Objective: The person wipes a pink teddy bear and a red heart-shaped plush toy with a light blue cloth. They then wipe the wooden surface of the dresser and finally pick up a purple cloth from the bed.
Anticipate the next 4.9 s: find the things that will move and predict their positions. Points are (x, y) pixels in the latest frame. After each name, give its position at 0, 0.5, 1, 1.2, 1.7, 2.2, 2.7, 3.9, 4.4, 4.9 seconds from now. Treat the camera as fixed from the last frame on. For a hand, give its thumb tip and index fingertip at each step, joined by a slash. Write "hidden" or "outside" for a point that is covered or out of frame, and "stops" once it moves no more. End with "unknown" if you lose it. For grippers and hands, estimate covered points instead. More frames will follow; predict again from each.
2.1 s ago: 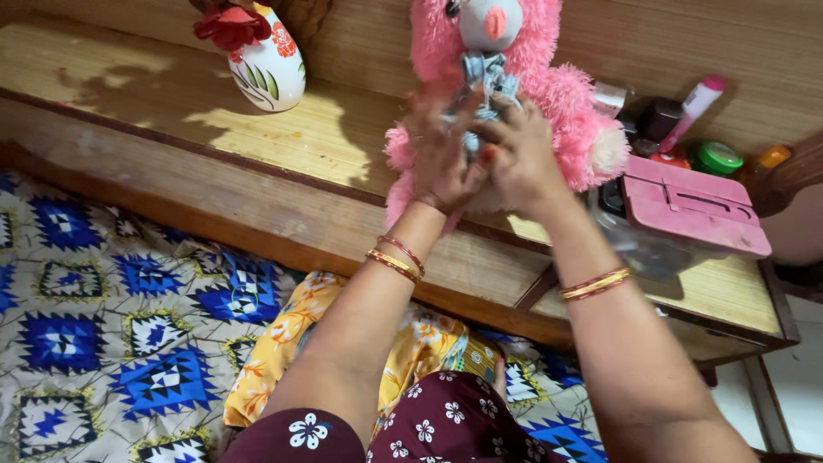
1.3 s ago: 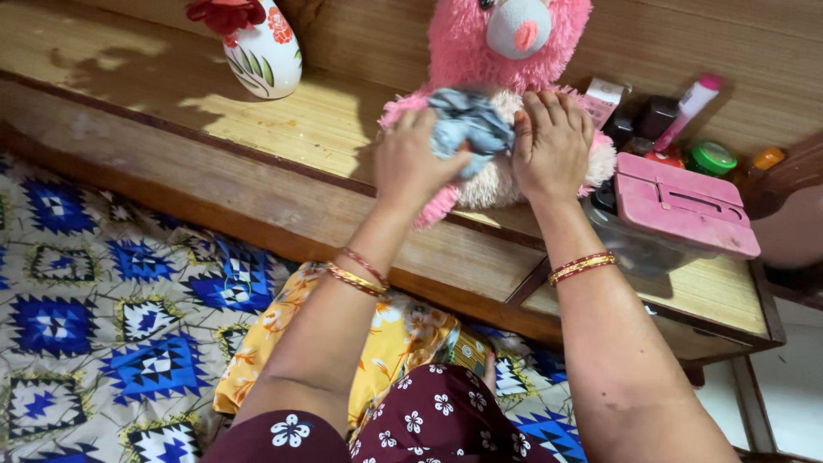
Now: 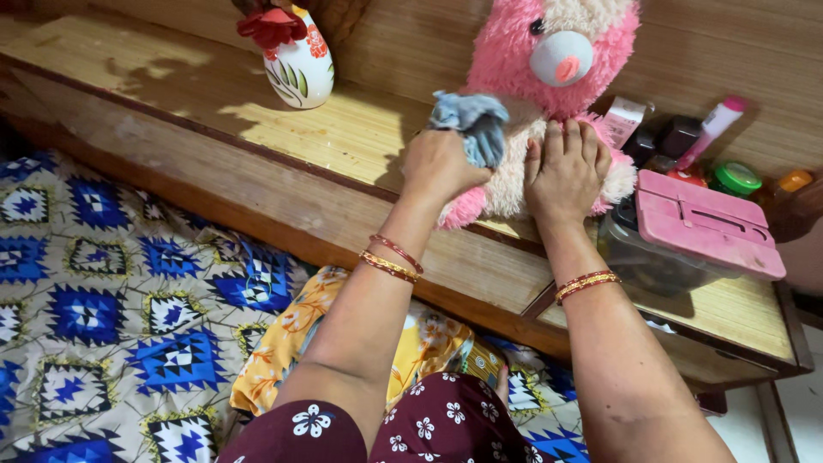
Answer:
pink teddy bear: (534, 118) (531, 114) (541, 104) (528, 106) (530, 107) (530, 113) (526, 106) (580, 60) (527, 77) (499, 97)
light blue cloth: (471, 122) (525, 151) (513, 151) (589, 126) (541, 127) (574, 84) (511, 169) (506, 152) (494, 174) (520, 112)
left hand: (488, 176)/(456, 159) (486, 163)/(502, 139) (487, 157)/(511, 98) (486, 141)/(493, 94) (485, 180)/(476, 158) (504, 186)/(504, 104) (485, 155)/(486, 109) (531, 87)/(522, 57) (499, 91)/(487, 60) (488, 76)/(465, 51)
right hand: (532, 142)/(554, 123) (541, 145)/(555, 118) (487, 200)/(519, 137) (583, 126)/(599, 116) (536, 151)/(545, 119) (581, 111)/(615, 82) (524, 208)/(519, 171) (518, 171)/(548, 126) (506, 189)/(525, 142) (506, 133)/(540, 96)

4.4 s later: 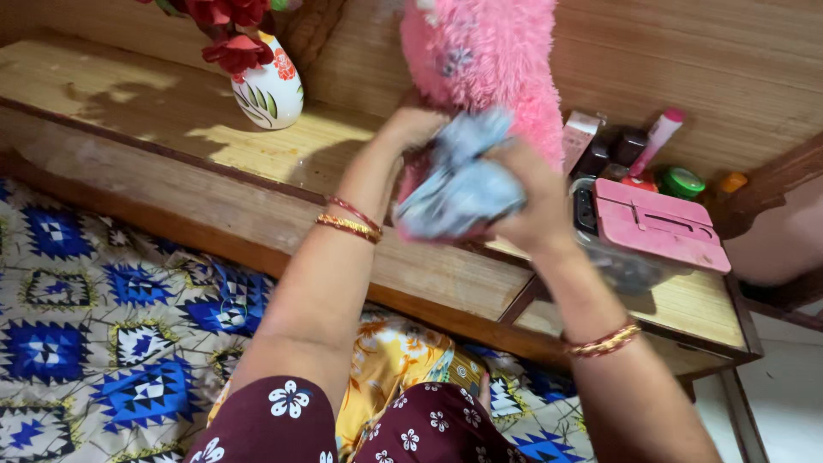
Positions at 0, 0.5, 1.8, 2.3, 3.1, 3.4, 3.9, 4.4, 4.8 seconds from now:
pink teddy bear: (489, 96) (466, 116) (479, 126) (466, 136) (464, 132) (458, 133) (450, 137) (451, 128) (406, 110)
light blue cloth: (460, 183) (481, 128) (518, 52) (487, 59) (523, 79) (503, 120) (482, 117) (503, 156) (504, 181)
left hand: (464, 110)/(453, 83) (454, 97)/(432, 76) (467, 137)/(448, 109) (461, 131)/(435, 100) (449, 130)/(435, 105) (445, 127)/(434, 112) (443, 131)/(428, 108) (434, 124)/(420, 119) (389, 83)/(316, 90)
right hand: (472, 196)/(484, 153) (470, 146)/(498, 113) (535, 30)/(537, 9) (495, 67)/(498, 18) (519, 91)/(531, 54) (502, 151)/(504, 109) (486, 142)/(484, 101) (493, 195)/(508, 151) (494, 221)/(507, 175)

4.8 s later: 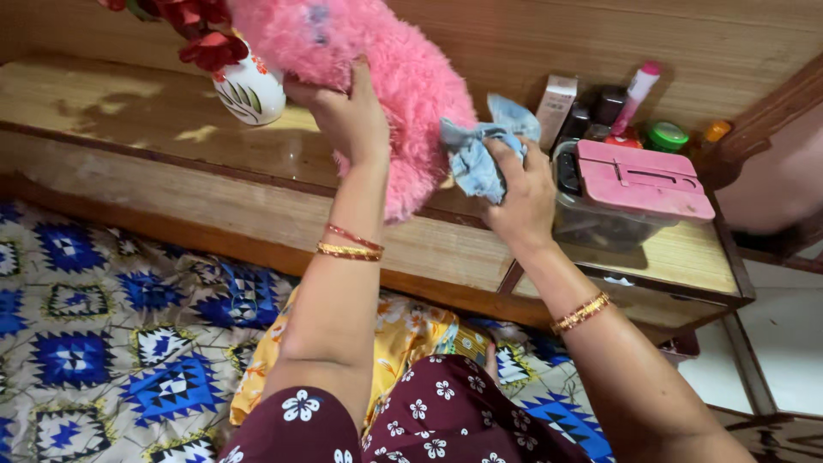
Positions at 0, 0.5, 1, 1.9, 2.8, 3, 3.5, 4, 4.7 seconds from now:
pink teddy bear: (379, 84) (469, 74) (423, 54) (406, 66) (404, 70) (404, 73) (396, 68) (381, 125) (381, 125)
light blue cloth: (486, 149) (492, 168) (500, 96) (488, 125) (461, 168) (483, 130) (458, 134) (423, 181) (185, 433)
left hand: (359, 57)/(286, 72) (390, 91)/(333, 53) (396, 107)/(367, 104) (339, 107)/(310, 93) (414, 138)/(402, 93) (404, 130)/(354, 81) (366, 125)/(308, 89) (333, 234)/(302, 197) outside
right hand: (480, 191)/(489, 143) (486, 156)/(512, 135) (483, 122)/(499, 68) (475, 163)/(498, 114) (479, 185)/(471, 170) (492, 163)/(491, 126) (471, 167)/(463, 118) (427, 205)/(439, 165) (222, 442)/(183, 412)

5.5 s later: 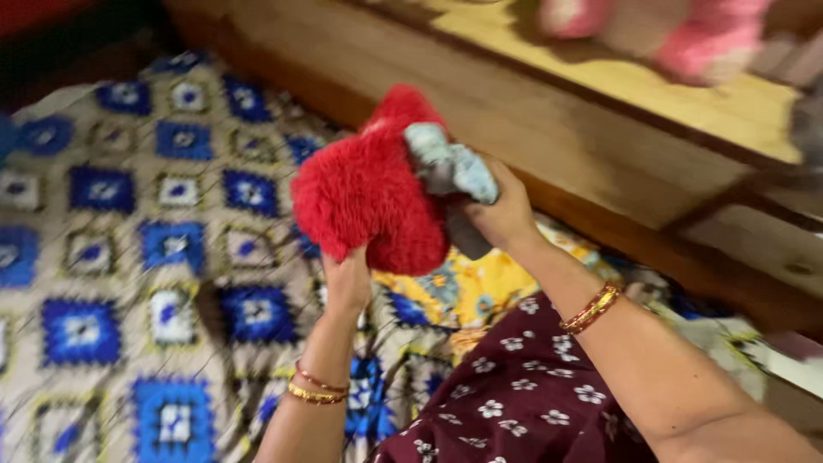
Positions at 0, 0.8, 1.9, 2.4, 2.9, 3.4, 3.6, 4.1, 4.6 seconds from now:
light blue cloth: (450, 170) outside outside (713, 88) outside (813, 40) outside (717, 81) (723, 84)
red heart-shaped plush: (375, 190) outside (769, 27) (774, 26) (744, 61) (755, 44) (741, 44) (756, 33) (761, 31)
left hand: (365, 230)/(345, 207) (691, 108)/(669, 76) (668, 76)/(652, 55) (667, 90)/(658, 63) (670, 97)/(665, 64) (663, 92)/(662, 60) (674, 89)/(670, 60) (672, 78)/(660, 61) (692, 77)/(681, 63)
right hand: (455, 201)/(459, 166) (789, 173)/outside (816, 102)/outside (678, 135)/(713, 80) (751, 56)/outside (779, 85)/outside (781, 31)/outside (684, 127)/(710, 79) (686, 133)/(722, 81)

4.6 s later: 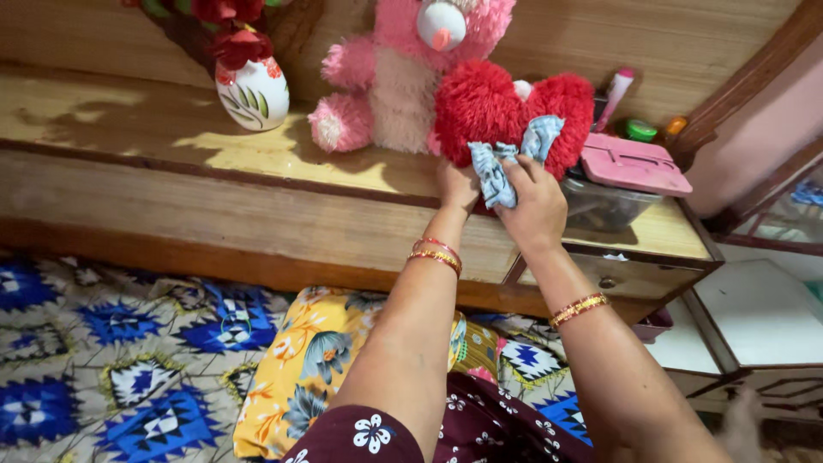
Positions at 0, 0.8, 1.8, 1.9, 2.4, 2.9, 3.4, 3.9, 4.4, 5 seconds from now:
light blue cloth: (505, 165) (535, 145) (501, 181) (497, 183) (503, 185) (507, 181) (489, 219) (482, 227) (475, 221) (474, 174)
red heart-shaped plush: (512, 129) (496, 147) (474, 149) (473, 150) (478, 148) (477, 154) stops
left hand: (484, 154)/(472, 144) (450, 150)/(449, 143) (456, 173)/(437, 155) (450, 168)/(434, 154) (444, 185)/(433, 160) (450, 190)/(439, 165) stops
right hand: (497, 204)/(503, 163) (515, 186)/(518, 137) (492, 214)/(493, 175) (494, 224)/(488, 185) (498, 215)/(498, 189) (511, 202)/(492, 188) (499, 239)/(482, 218) (500, 240)/(477, 232) (489, 237)/(470, 230) (495, 185)/(475, 169)

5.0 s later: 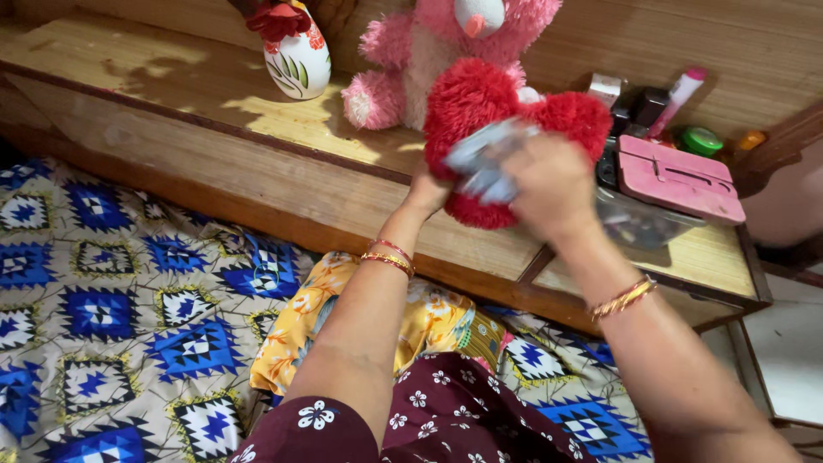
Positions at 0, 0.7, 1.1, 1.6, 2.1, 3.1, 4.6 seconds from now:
light blue cloth: (489, 159) (609, 179) (485, 260) (540, 157) (507, 170) (578, 135) (583, 116)
red heart-shaped plush: (508, 139) (558, 83) (507, 129) (498, 157) (505, 150) (505, 159) (517, 159)
left hand: (474, 167)/(465, 142) (470, 127)/(444, 97) (471, 153)/(481, 135) (463, 169)/(469, 166) (458, 166)/(467, 162) (467, 171)/(466, 166) (469, 170)/(467, 169)
right hand: (511, 174)/(489, 154) (582, 182)/(607, 159) (496, 253)/(495, 215) (542, 173)/(557, 126) (492, 190)/(512, 149) (570, 154)/(582, 112) (577, 133)/(570, 100)

